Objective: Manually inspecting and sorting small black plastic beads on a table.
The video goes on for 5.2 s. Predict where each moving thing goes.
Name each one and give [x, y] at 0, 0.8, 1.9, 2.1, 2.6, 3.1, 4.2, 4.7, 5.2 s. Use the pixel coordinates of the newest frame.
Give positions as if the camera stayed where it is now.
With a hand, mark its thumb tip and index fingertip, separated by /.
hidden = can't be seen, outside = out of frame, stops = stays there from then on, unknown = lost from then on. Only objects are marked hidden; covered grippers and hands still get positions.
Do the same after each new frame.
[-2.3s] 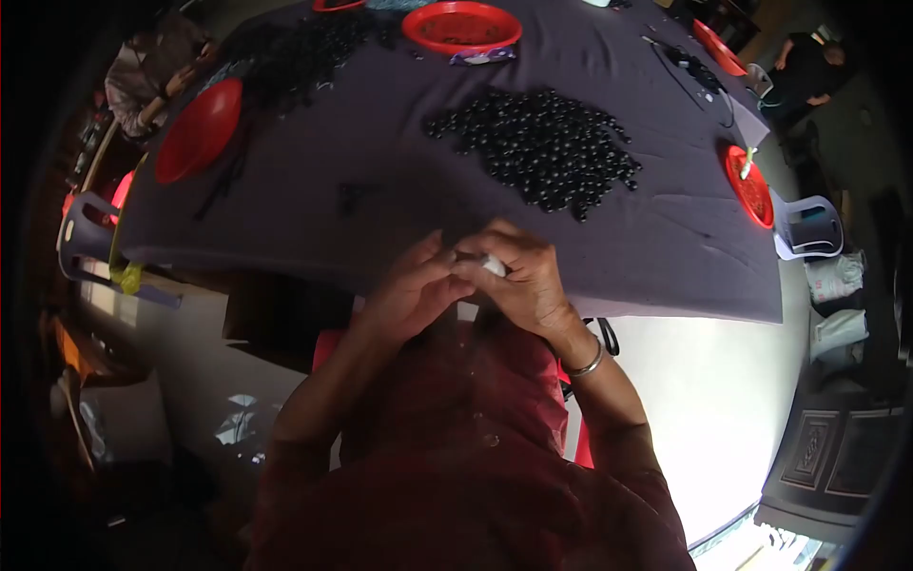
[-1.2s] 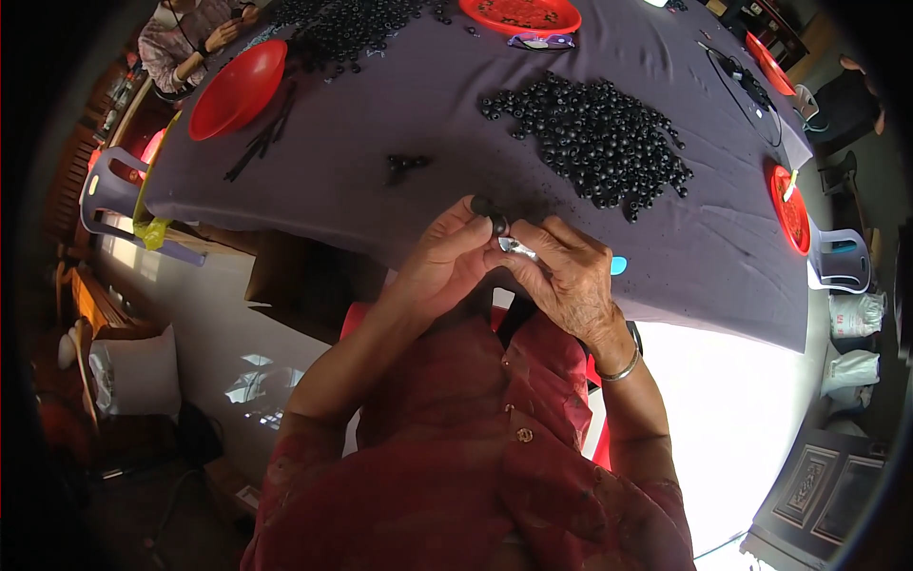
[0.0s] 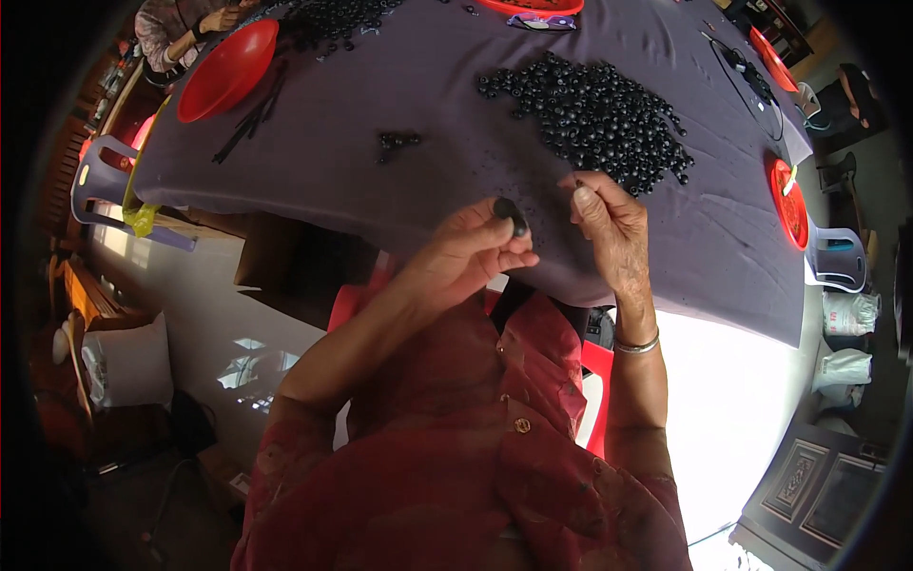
small knife with blue handle: [582, 196] [544, 119] [544, 240] [549, 239] [556, 236] [568, 232] [533, 244] [570, 222] [596, 206]
black plastic bead: hidden [522, 117] hidden hidden hidden [520, 247] [507, 228] [516, 233] hidden
left hand: [509, 222]/[514, 223] [408, 162]/[394, 150] [502, 213]/[504, 209] [505, 219]/[505, 213] [507, 225]/[513, 209] [513, 241]/[518, 218] [495, 225]/[498, 203] [504, 229]/[511, 209] [456, 204]/[453, 195]
right hand: [577, 186]/[566, 181] [537, 130]/[545, 123] [510, 240]/[514, 217] [516, 240]/[518, 222] [509, 244]/[519, 228] [528, 241]/[523, 244] [514, 254]/[525, 225] [541, 234]/[547, 207] [579, 207]/[588, 198]

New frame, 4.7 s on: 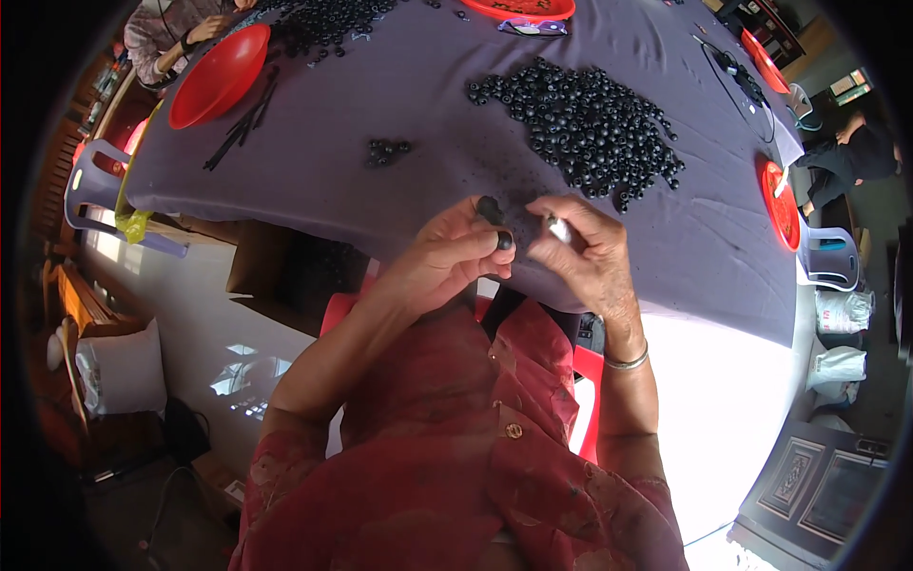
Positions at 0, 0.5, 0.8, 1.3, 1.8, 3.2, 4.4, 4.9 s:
small knife with blue handle: [559, 228] [584, 211] [587, 181] [542, 235] [548, 244] [515, 239] [600, 199] [593, 201]
black plastic bead: hidden hidden hidden [511, 222] [506, 236] [491, 222] hidden hidden
left hand: [493, 236]/[499, 216] [444, 211]/[441, 202] [386, 165]/[372, 155] [498, 223]/[492, 204] [494, 233]/[500, 211] [476, 218]/[477, 202] [432, 196]/[424, 181] [409, 168]/[398, 159]
right hand: [530, 241]/[536, 214] [568, 213]/[577, 204] [579, 188]/[581, 176] [522, 226]/[523, 205] [499, 249]/[506, 224] [500, 245]/[507, 221] [581, 207]/[598, 206] [574, 205]/[582, 187]

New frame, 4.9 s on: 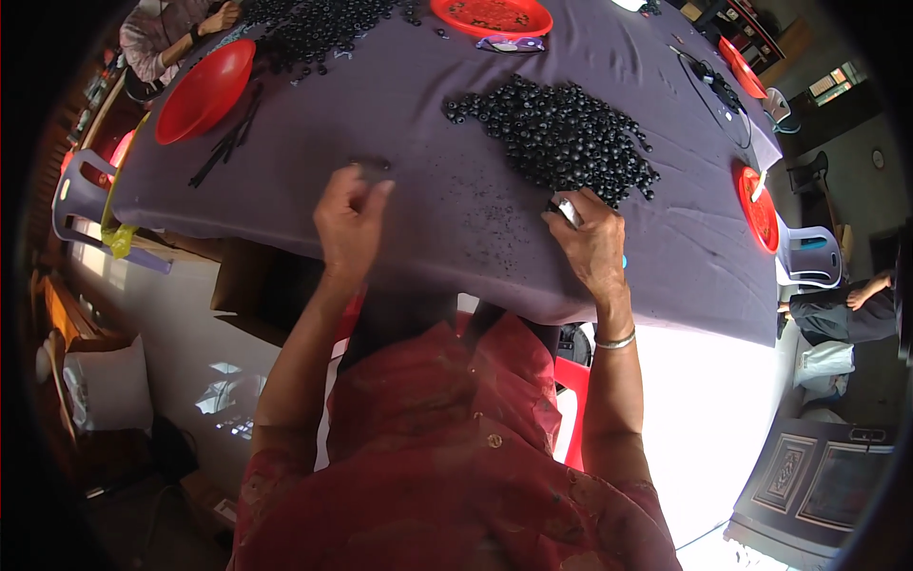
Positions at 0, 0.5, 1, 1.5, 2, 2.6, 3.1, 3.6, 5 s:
small knife with blue handle: [571, 213] [526, 254] [528, 258] [539, 231] [492, 253] [483, 253] [476, 252] [480, 252] [645, 218]
black plastic bead: [552, 208] [485, 247] [486, 254] [476, 243] [468, 237] [492, 246] hidden hidden hidden
left hand: [390, 185]/[379, 175] [476, 240]/[478, 231] [474, 246]/[478, 235] [465, 240]/[470, 229] [454, 230]/[459, 215] [483, 259]/[494, 231] [441, 242]/[459, 213] [445, 245]/[461, 220] [356, 172]/[343, 164]
right hand: [553, 217]/[560, 200] [487, 258]/[489, 238] [478, 267]/[487, 249] [509, 231]/[505, 218] [477, 262]/[486, 234] [522, 224]/[525, 205] [466, 263]/[459, 237] [457, 253]/[455, 243] [632, 216]/[638, 220]

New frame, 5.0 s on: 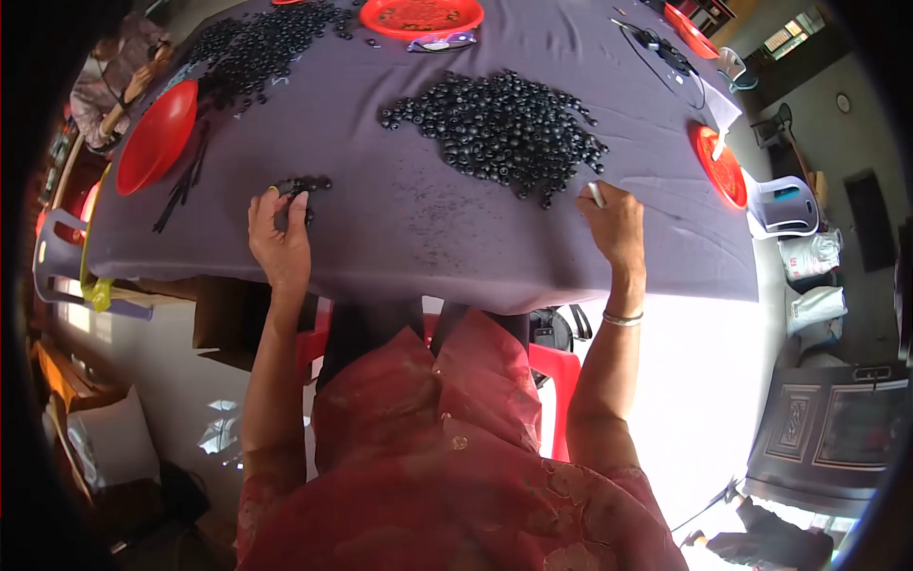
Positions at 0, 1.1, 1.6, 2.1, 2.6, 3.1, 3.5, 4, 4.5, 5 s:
small knife with blue handle: [596, 196] [474, 260] [475, 262] [468, 250] [438, 256] [426, 255] [468, 207] [461, 234] [534, 191] [471, 261]
black plastic bead: hidden [439, 263] [429, 265] [422, 260] [409, 243] [407, 244] [414, 248] [416, 262] hidden hidden
left hand: [301, 197]/[288, 192] [428, 265]/[431, 238] [417, 264]/[429, 235] [413, 257]/[421, 242] [395, 244]/[395, 234] [397, 242]/[395, 233] [402, 248]/[406, 238] [411, 254]/[413, 241] [328, 206]/[315, 192] [423, 250]/[427, 239]
right hand: [582, 196]/[591, 198] [437, 272]/[440, 249] [426, 283]/[427, 256] [424, 268]/[424, 262] [428, 267]/[428, 239] [418, 267]/[422, 241] [470, 208]/[468, 198] [447, 238]/[456, 235] [515, 197]/[535, 190] [448, 266]/[432, 245]

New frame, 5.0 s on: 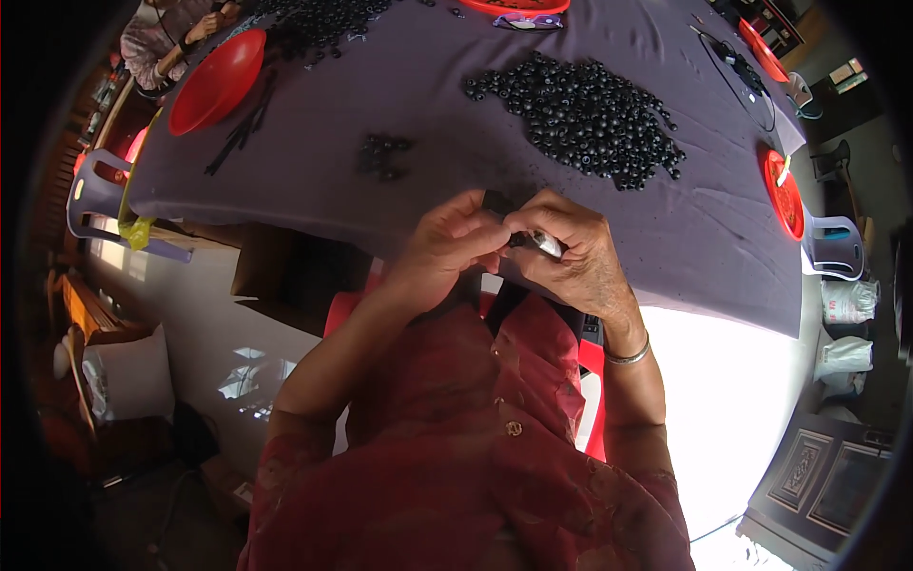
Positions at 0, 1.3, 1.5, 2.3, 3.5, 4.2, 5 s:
small knife with blue handle: [548, 244] [560, 217] [530, 226] [526, 209] [595, 173] [541, 242] [541, 229]
black plastic bead: [516, 238] [498, 229] [490, 218] [506, 248] hidden hidden hidden
left hand: [500, 225]/[505, 215] [486, 225]/[494, 204] [478, 213]/[484, 202] [493, 241]/[497, 235] [403, 172]/[391, 160] [494, 232]/[494, 214] [490, 229]/[497, 205]
right hand: [523, 246]/[511, 222] [520, 219]/[520, 206] [512, 237]/[516, 211] [519, 214]/[522, 201] [583, 177]/[594, 169] [498, 250]/[502, 223] [500, 237]/[498, 229]

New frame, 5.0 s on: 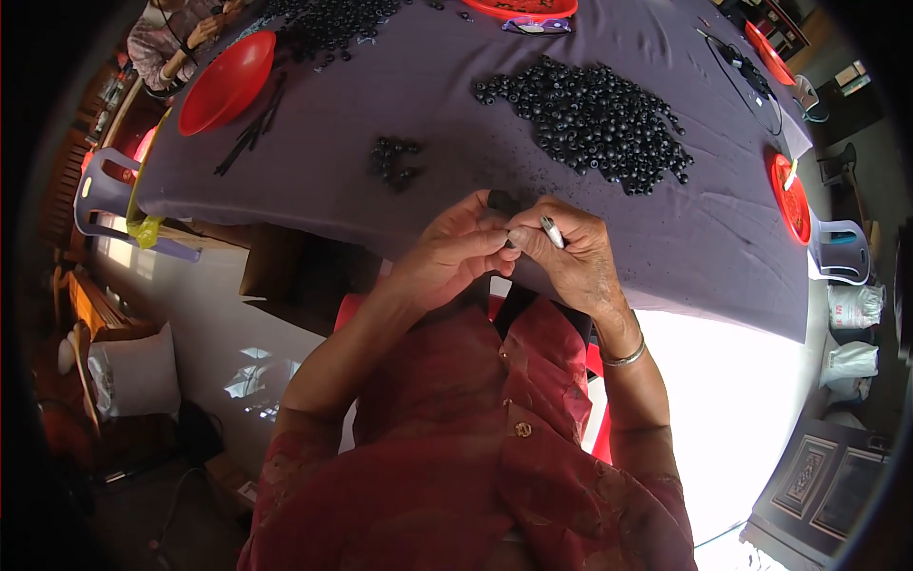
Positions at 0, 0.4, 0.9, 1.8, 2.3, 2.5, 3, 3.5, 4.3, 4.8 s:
small knife with blue handle: [553, 233] [528, 235] [522, 236] [587, 190] [548, 244] [571, 219] [638, 193] [616, 170] [565, 237] [561, 244]
black plastic bead: [509, 240] [499, 219] [504, 221] [508, 233] [511, 230] [512, 229] hidden hidden hidden hidden
left hand: [503, 232]/[510, 208] [485, 212]/[489, 200] [487, 216]/[496, 206] [500, 228]/[497, 225] [504, 239]/[512, 215] [501, 221]/[501, 209] [387, 157]/[380, 139] [490, 202]/[483, 186] [512, 226]/[514, 209] [508, 230]/[514, 215]
right hand: [513, 240]/[510, 232] [518, 241]/[526, 211] [508, 253]/[519, 220] [571, 202]/[573, 180] [513, 246]/[514, 243] [545, 221]/[554, 227] [626, 192]/[637, 192] [602, 180]/[619, 176] [524, 242]/[529, 218] [512, 254]/[523, 229]

